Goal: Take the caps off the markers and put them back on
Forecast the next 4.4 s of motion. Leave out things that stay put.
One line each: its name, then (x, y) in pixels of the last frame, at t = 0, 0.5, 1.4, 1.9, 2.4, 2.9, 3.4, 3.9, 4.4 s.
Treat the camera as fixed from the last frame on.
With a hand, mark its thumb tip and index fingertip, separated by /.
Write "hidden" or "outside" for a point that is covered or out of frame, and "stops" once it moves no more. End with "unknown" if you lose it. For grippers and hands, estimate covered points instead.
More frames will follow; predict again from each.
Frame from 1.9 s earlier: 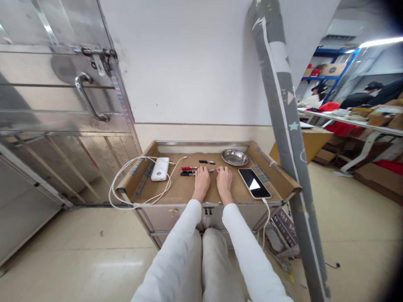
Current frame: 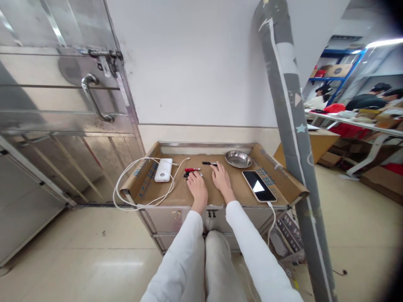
black marker: (210, 164) (210, 164) (210, 164) (210, 164) (210, 164) (216, 166) (211, 169) (199, 171) (192, 177)
left hand: (197, 178)/(196, 176) (198, 178)/(197, 175) (207, 171)/(207, 167) (210, 171)/(210, 171) (212, 170)/(212, 167) (217, 174)/(219, 171) (208, 172)/(209, 171) (203, 173)/(202, 172) (199, 179)/(197, 175)
right hand: (215, 172)/(212, 165) (212, 170)/(207, 165) (219, 173)/(217, 171) (219, 172)/(217, 172) (220, 170)/(219, 170) (220, 167)/(218, 167) (218, 169)/(216, 169) (214, 176)/(209, 163) (216, 178)/(216, 169)

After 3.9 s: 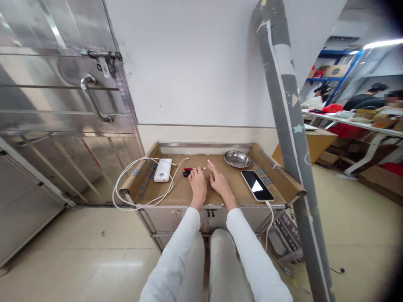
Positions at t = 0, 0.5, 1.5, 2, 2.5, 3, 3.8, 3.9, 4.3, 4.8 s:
black marker: (198, 170) (191, 177) (191, 177) (191, 177) (191, 175) (206, 176) (208, 169) (208, 169) stops
left hand: (202, 173)/(201, 172) (198, 179)/(196, 175) (210, 179)/(211, 180) (210, 179)/(211, 179) (195, 179)/(192, 172) (206, 179)/(205, 177) (203, 166)/(204, 163) (201, 166)/(202, 163) (204, 172)/(207, 171) (209, 175)/(208, 173)
right hand: (213, 176)/(208, 163) (215, 177)/(215, 169) (216, 177)/(213, 174) (216, 177)/(213, 174) (216, 177)/(212, 174) (212, 179)/(207, 175) (215, 174)/(210, 171) stops

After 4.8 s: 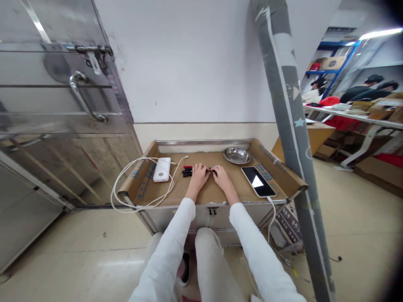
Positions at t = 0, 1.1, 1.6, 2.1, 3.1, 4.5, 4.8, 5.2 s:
black marker: (188, 175) (188, 175) (193, 174) (197, 173) (208, 171) stops
left hand: (209, 173)/(208, 171) (205, 170)/(205, 169) (194, 171)/(194, 171) (199, 174)/(199, 172) (207, 174)/(208, 171) (202, 166)/(203, 163) (200, 166)/(201, 163) (200, 168)/(203, 166)

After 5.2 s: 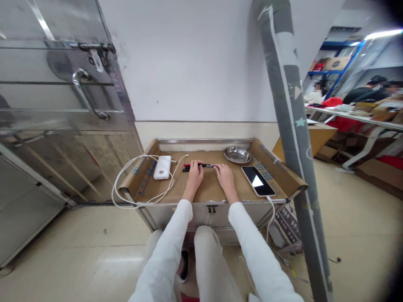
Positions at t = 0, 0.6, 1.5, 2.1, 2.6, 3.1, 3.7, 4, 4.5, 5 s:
black marker: (187, 171) (187, 171) (187, 171) (187, 171) (191, 170) (194, 169) (208, 168) stops
left hand: (200, 166)/(203, 164) (209, 173)/(212, 172) (206, 172)/(208, 171) (205, 169)/(206, 172) (192, 171)/(192, 169) (194, 171)/(192, 169) (209, 170)/(209, 170) (211, 171)/(210, 168) (205, 165)/(204, 163) (200, 164)/(201, 162)
right hand: (215, 167)/(214, 167) (216, 167)/(212, 167) (215, 171)/(211, 167) (218, 171)/(214, 171) (218, 171)/(213, 168) (214, 174)/(207, 172) (217, 171)/(213, 165) (214, 172)/(209, 169) stops

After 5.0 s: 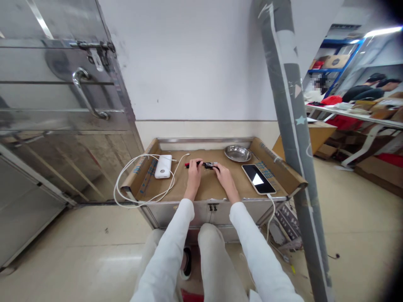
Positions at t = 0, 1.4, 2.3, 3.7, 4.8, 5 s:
black marker: (188, 167) (188, 167) (188, 167) (209, 166) stops
left hand: (201, 162)/(202, 161) (209, 172)/(211, 171) (207, 171)/(207, 172) (211, 167)/(208, 163) (203, 164)/(203, 161) (204, 164)/(204, 162)

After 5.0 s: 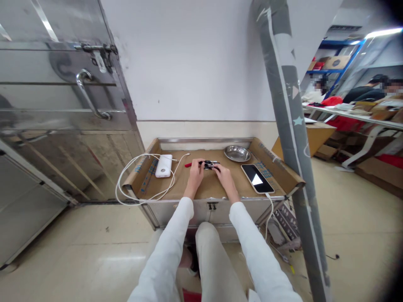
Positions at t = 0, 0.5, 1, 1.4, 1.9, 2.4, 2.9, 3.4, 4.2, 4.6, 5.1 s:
red marker: (190, 165) (190, 165) (190, 165) (190, 165) (190, 165) (190, 165) (190, 165) (190, 162) (208, 163) (207, 161) (204, 160)
left hand: (204, 164)/(204, 162) (202, 163)/(202, 159) (201, 162)/(201, 160) (202, 163)/(202, 161) (209, 170)/(211, 169) (213, 175)/(213, 173) (207, 171)/(207, 170) (197, 166)/(199, 164) (209, 169)/(213, 165) (208, 166)/(205, 159) (203, 165)/(201, 159)

